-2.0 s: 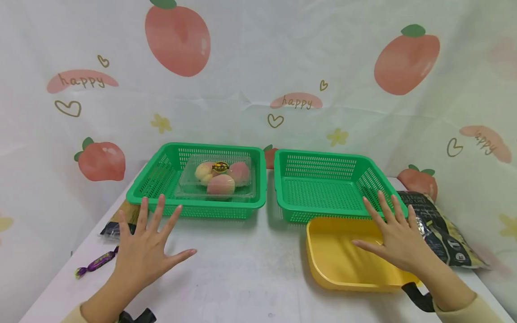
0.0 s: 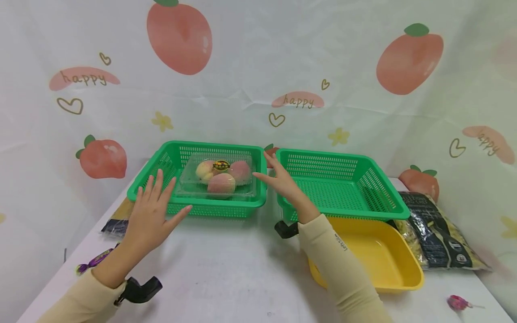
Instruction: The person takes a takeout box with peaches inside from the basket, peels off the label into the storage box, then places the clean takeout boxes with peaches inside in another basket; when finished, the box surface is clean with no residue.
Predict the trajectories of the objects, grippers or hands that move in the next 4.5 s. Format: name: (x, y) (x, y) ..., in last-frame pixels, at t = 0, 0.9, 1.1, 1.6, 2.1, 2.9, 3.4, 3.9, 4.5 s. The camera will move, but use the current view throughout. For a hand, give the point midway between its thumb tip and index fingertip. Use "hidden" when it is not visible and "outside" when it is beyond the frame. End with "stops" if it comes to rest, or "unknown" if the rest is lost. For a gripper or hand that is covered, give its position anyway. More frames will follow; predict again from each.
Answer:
left hand: (179, 194) (179, 167) (183, 163) (188, 151) (186, 157) (188, 165) (188, 165) (186, 162) (178, 154)
right hand: (257, 161) (258, 174) stops

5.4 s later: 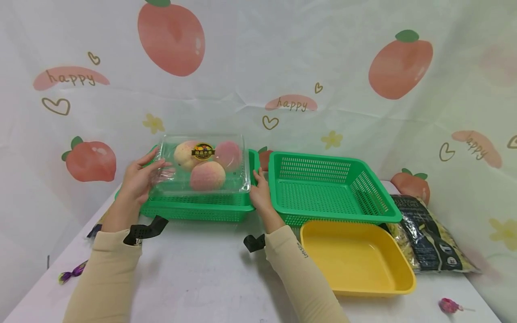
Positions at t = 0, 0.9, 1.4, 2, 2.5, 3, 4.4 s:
clear plastic takeout box of peaches: (201, 165) (191, 194) (173, 229) (168, 262) (176, 267) (184, 264) (243, 257)
black and gold sticker label: (203, 152) (192, 178) (173, 214) (173, 246) (181, 251) (189, 246) (247, 240)
left hand: (157, 152) (138, 182) (111, 223) (109, 251) (121, 254) (133, 250) (195, 244)
right hand: (249, 177) (250, 177) (250, 177) (250, 178) (250, 177) (248, 176) (240, 220)

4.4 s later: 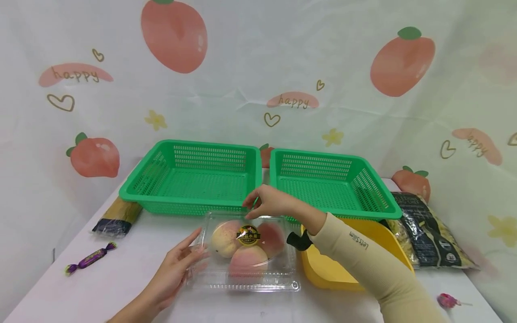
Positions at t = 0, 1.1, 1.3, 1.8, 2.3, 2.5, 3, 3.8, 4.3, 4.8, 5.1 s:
black and gold sticker label: (248, 235) (249, 236) (250, 235) (249, 235) (249, 233) (253, 225) (271, 218) (299, 223) (317, 232) (332, 239) (338, 241)
left hand: (197, 239) (224, 237) stops
right hand: (242, 216) (245, 229) (246, 228) (253, 231) (254, 227) (257, 223) (276, 216) (305, 222) (319, 226) (335, 236) (340, 238)

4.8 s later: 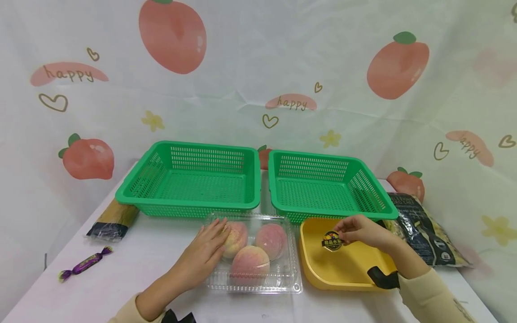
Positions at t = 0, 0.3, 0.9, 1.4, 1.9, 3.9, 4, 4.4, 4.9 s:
black and gold sticker label: (333, 240) (338, 242) (337, 249) (336, 253) stops
right hand: (334, 237) (340, 239) (341, 245) (342, 247) (360, 231) (377, 176) unknown

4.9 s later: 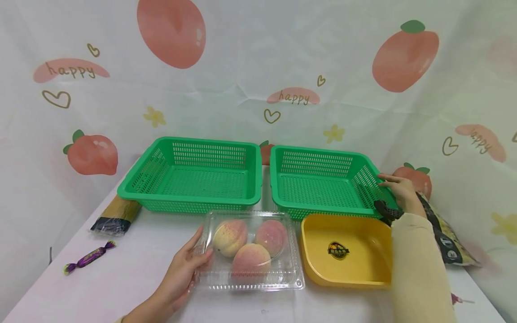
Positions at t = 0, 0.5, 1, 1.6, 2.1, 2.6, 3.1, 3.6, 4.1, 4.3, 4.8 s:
clear plastic takeout box of peaches: (248, 250) (241, 255) (245, 237) (267, 210) (289, 187) (308, 175) (315, 165) (323, 175) stops
left hand: (203, 238) (192, 246) (191, 226) (216, 199) (241, 179) (263, 163) (277, 154) (291, 156) (290, 161) stops

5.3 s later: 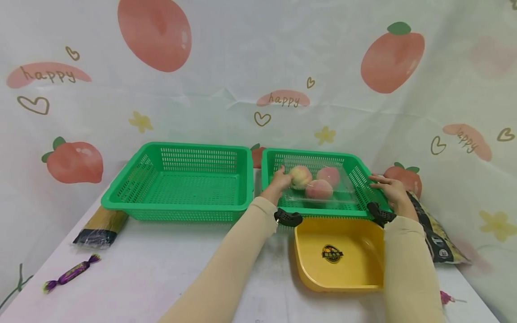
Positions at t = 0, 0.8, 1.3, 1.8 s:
left hand: (285, 169) (288, 170) (280, 165) (256, 175)

